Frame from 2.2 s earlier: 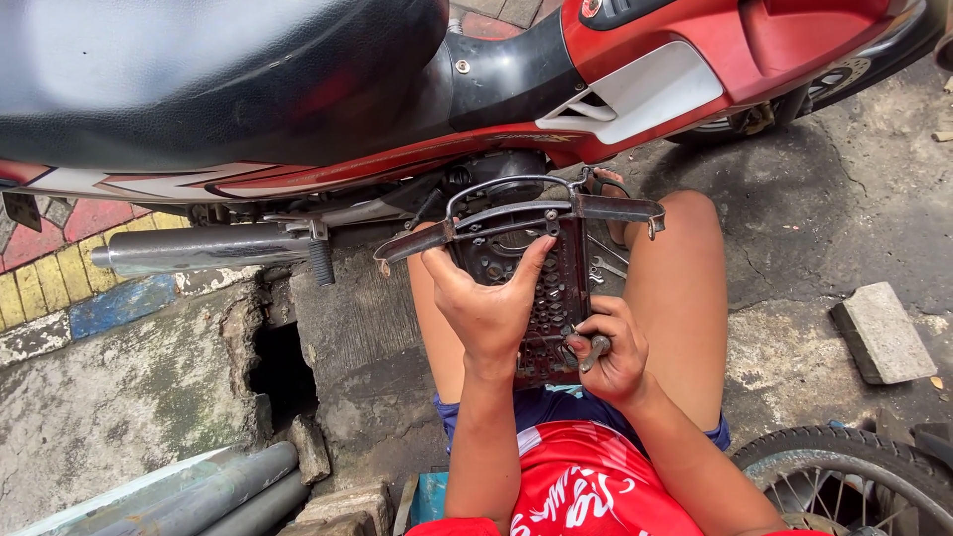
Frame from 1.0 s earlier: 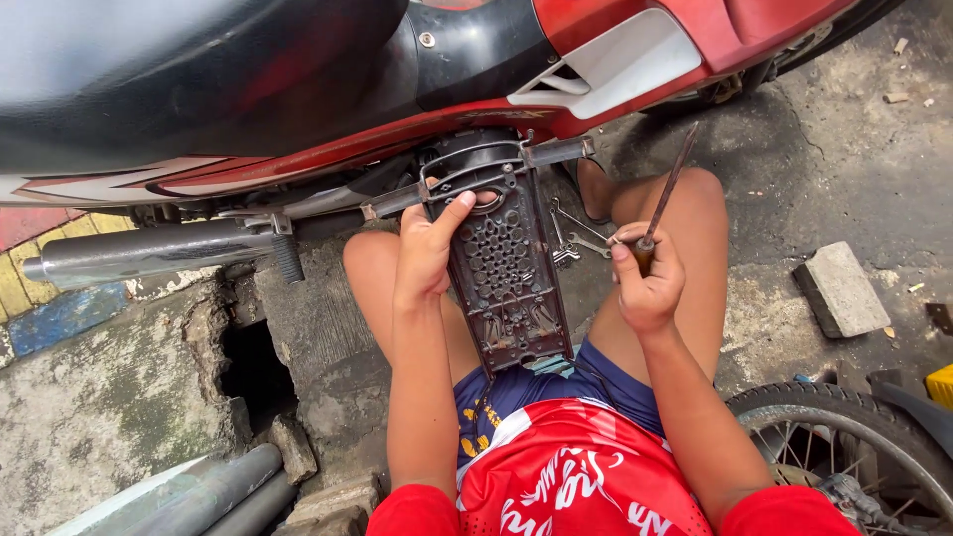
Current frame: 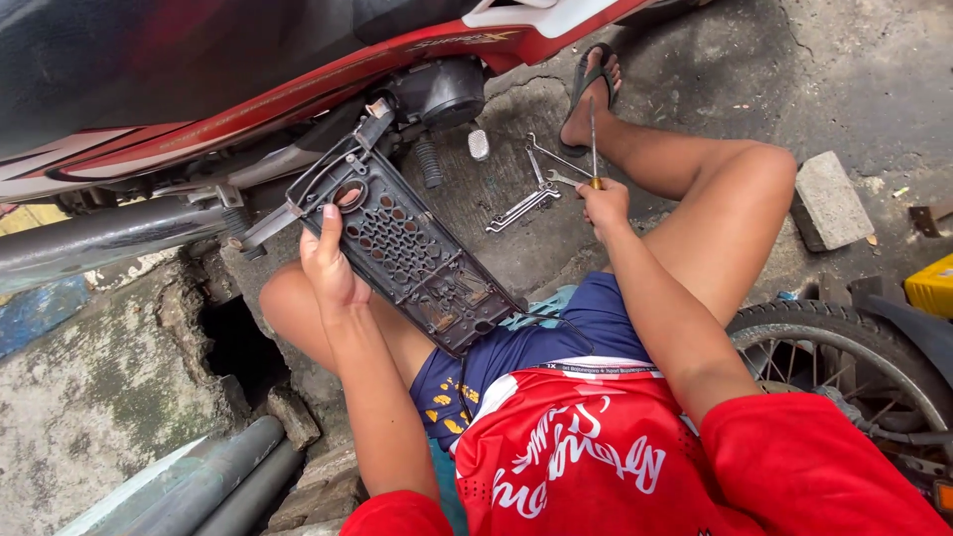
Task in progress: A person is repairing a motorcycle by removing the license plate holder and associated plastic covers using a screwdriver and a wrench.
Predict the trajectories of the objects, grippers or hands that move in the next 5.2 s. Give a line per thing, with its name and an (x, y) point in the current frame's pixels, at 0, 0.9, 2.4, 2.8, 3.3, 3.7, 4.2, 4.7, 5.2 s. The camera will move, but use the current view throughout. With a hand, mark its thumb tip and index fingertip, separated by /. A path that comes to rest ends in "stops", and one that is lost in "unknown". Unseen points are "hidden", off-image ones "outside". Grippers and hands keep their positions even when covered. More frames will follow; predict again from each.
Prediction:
black plastic rack with metal brackets: (410, 250) (428, 237) (448, 280) (448, 277) (455, 282) (463, 284) (469, 308) stops
long screwdriver with amber handle: (594, 161) hidden (639, 235) (642, 278) (654, 256) (747, 341) (763, 290) (736, 463) (679, 509)
left hand: (330, 207)/(337, 195) (362, 190)/(366, 179) (382, 220)/(398, 202) (383, 220)/(397, 197) (390, 228)/(407, 201) (399, 239)/(409, 212) (408, 257)/(428, 230) (414, 256)/(423, 224) (413, 255)/(429, 228)
right hand: (577, 187)/(580, 189) (569, 211)/(569, 217) (650, 260)/(660, 204) (653, 325)/(626, 256) (626, 263)/(673, 200) (893, 456)/(887, 253) (939, 420)/(825, 310) outside/(855, 446) outside/(831, 500)

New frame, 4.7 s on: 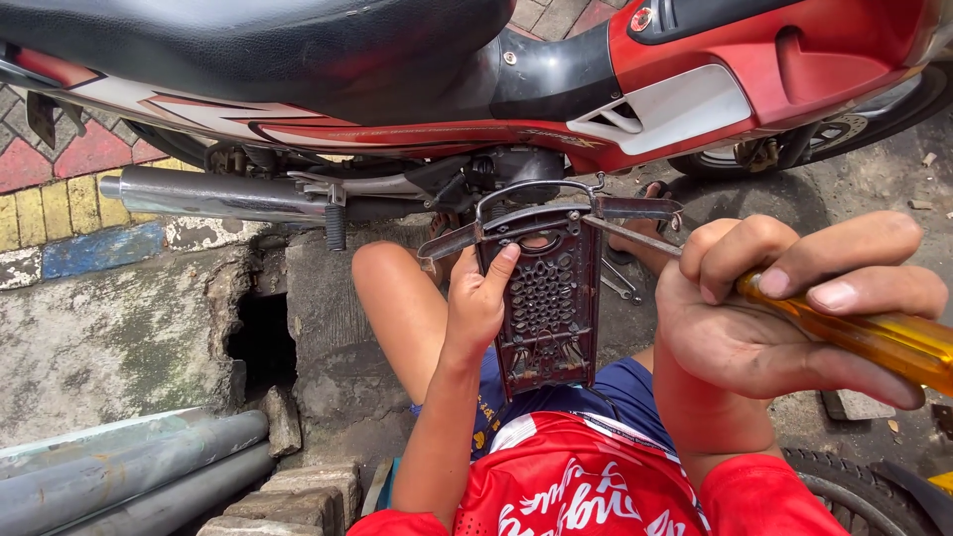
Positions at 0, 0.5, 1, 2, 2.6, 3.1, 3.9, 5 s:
black plastic rack with metal brackets: (542, 299) (541, 298) (535, 284) stops
long screwdriver with amber handle: (759, 287) (725, 293) (658, 181) (646, 162) (691, 178) (675, 177) (668, 190) (687, 184)
left hand: (510, 246)/(520, 229) (510, 245)/(525, 233) (505, 226)/(514, 219) (505, 220)/(506, 212) (506, 222)/(516, 216) stops
right hand: (896, 401)/(829, 297) (834, 417)/(809, 284) (691, 183)/(732, 133) (702, 151)/(720, 132) (791, 208)/(756, 147) (779, 183)/(719, 146) (724, 205)/(746, 176) (777, 211)/(774, 148)

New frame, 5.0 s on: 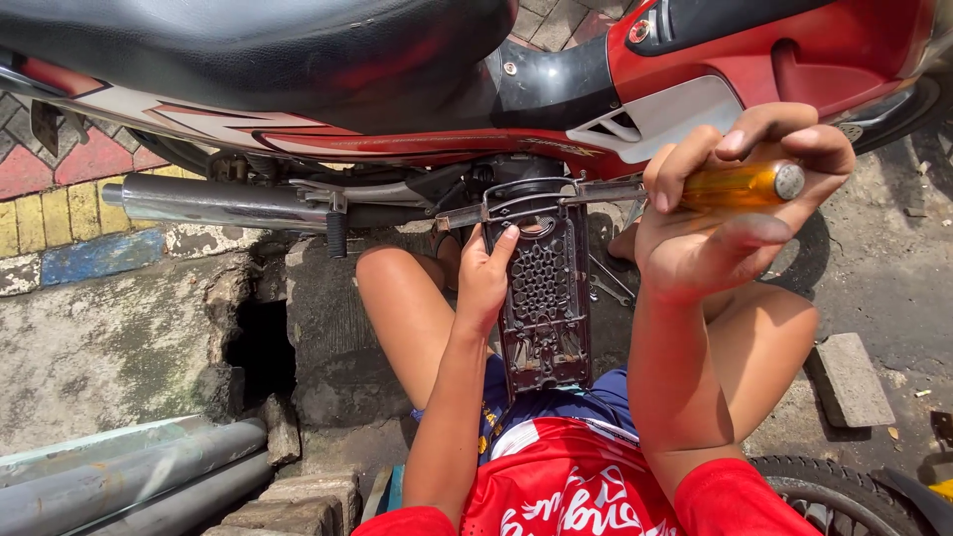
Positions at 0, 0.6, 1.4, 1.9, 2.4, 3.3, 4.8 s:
long screwdriver with amber handle: (688, 189) (698, 198) (647, 207) (621, 210) (606, 205) (639, 191) (677, 201)
left hand: (510, 227)/(518, 217) (510, 226)/(518, 216) (499, 224)/(501, 214) (497, 228)/(499, 214) (497, 230)/(499, 222) (501, 228)/(503, 218) (504, 226)/(509, 213)
right hand: (777, 215)/(773, 153) (786, 210)/(780, 170) (736, 210)/(733, 192) (710, 216)/(689, 162) (698, 214)/(671, 176) (706, 187)/(724, 154) (807, 197)/(787, 168)

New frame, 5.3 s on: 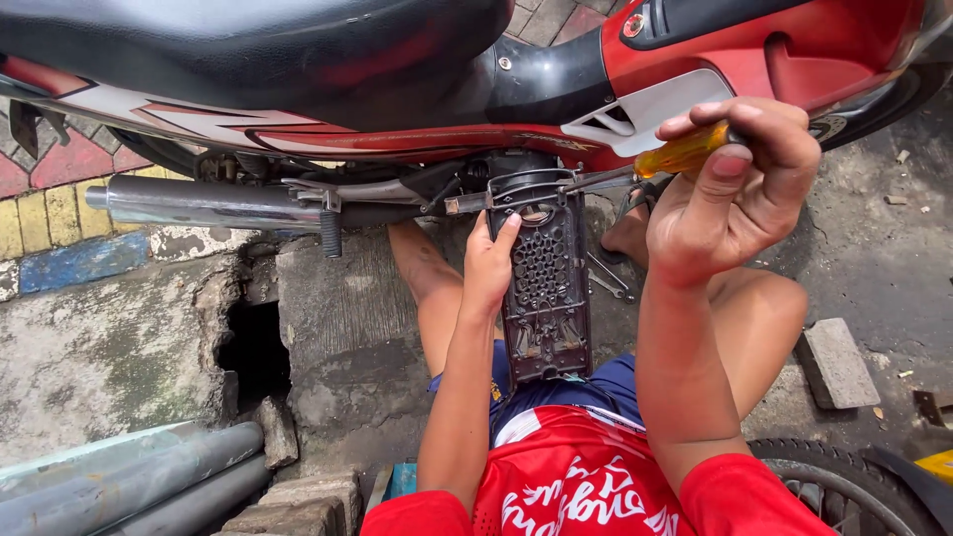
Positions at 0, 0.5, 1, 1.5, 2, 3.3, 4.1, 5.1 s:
black plastic rack with metal brackets: (542, 278) (546, 273) (530, 277) stops
long screwdriver with amber handle: (655, 162) (677, 156) (649, 159) (573, 172) (558, 161) (561, 167) (573, 162) (581, 149)
left hand: (514, 215)/(516, 202) (523, 212)/(524, 199) (499, 214)/(497, 199) (483, 220)/(481, 205) (485, 216)/(485, 205) stops
right hand: (740, 150)/(748, 109) (724, 124)/(760, 95) (730, 131)/(730, 87) (601, 152)/(596, 118) (579, 134)/(592, 108) (567, 132)/(580, 108) (569, 124)/(593, 108) (611, 111)/(605, 87)

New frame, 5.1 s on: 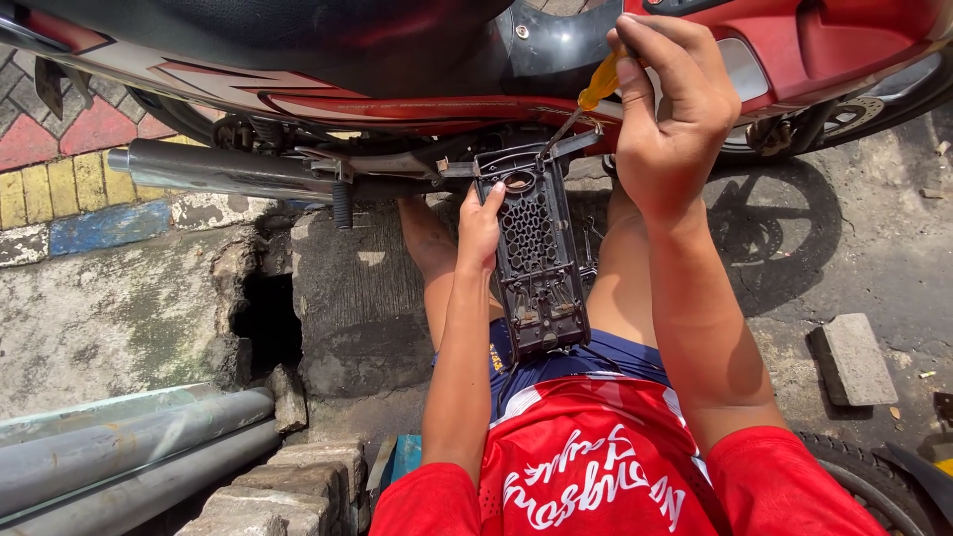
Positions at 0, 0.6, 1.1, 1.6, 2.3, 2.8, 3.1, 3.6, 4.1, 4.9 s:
long screwdriver with amber handle: (591, 95) (589, 103) (598, 97) (601, 94) (651, 156) hidden hidden hidden hidden hidden
right hand: (625, 54)/(619, 25) (589, 57)/(616, 31) (631, 52)/(636, 26) (636, 61)/(633, 24) (609, 126)/(618, 105) (551, 153)/(552, 144) (559, 152)/(557, 146) (552, 166)/(563, 149) (551, 168)/(562, 156) (551, 161)/(561, 156)

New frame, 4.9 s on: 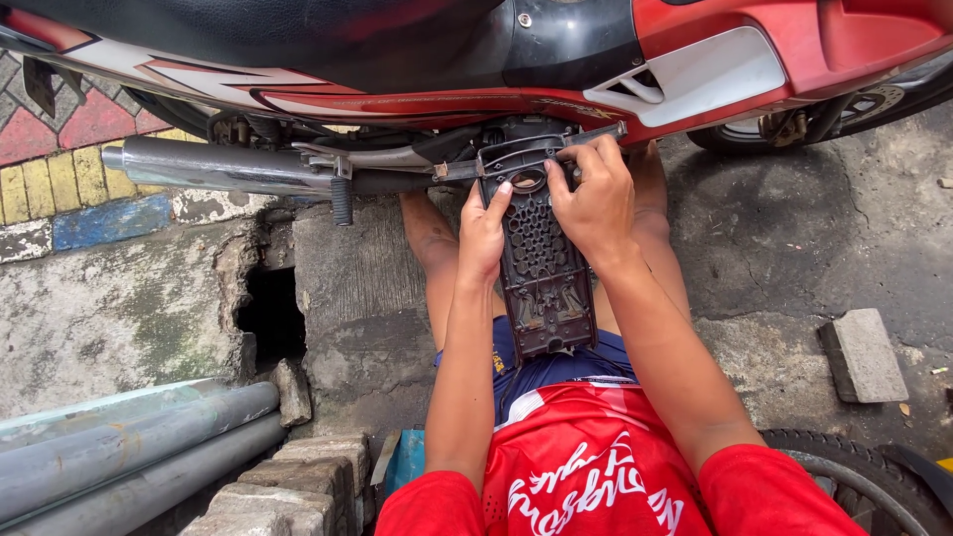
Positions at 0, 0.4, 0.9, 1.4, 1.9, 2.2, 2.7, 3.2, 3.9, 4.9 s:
black plastic rack with metal brackets: (539, 249) (533, 248) (538, 243) (493, 243) (468, 254) (472, 246) (463, 279) (469, 294) (468, 282) (465, 283)
long screwdriver with amber handle: hidden (603, 205) (610, 308) (636, 221) (620, 254) (625, 266) (577, 280) hidden hidden (607, 304)
left hand: (504, 184)/(507, 172) (494, 186)/(497, 175) (504, 187)/(508, 176) (446, 199)/(451, 188) (415, 215)/(422, 207) (425, 209)/(429, 206) (422, 244)/(427, 239) (421, 254)/(429, 249) stops
right hand: (551, 163)/(561, 159) (566, 195)/(572, 187) (586, 298)/(587, 288) (622, 222)/(624, 215) (568, 260)/(570, 260) (579, 268)/(584, 276) (577, 281)/(582, 284) (589, 282)/(593, 284) (595, 273)/(599, 272) (589, 275)/(590, 277)

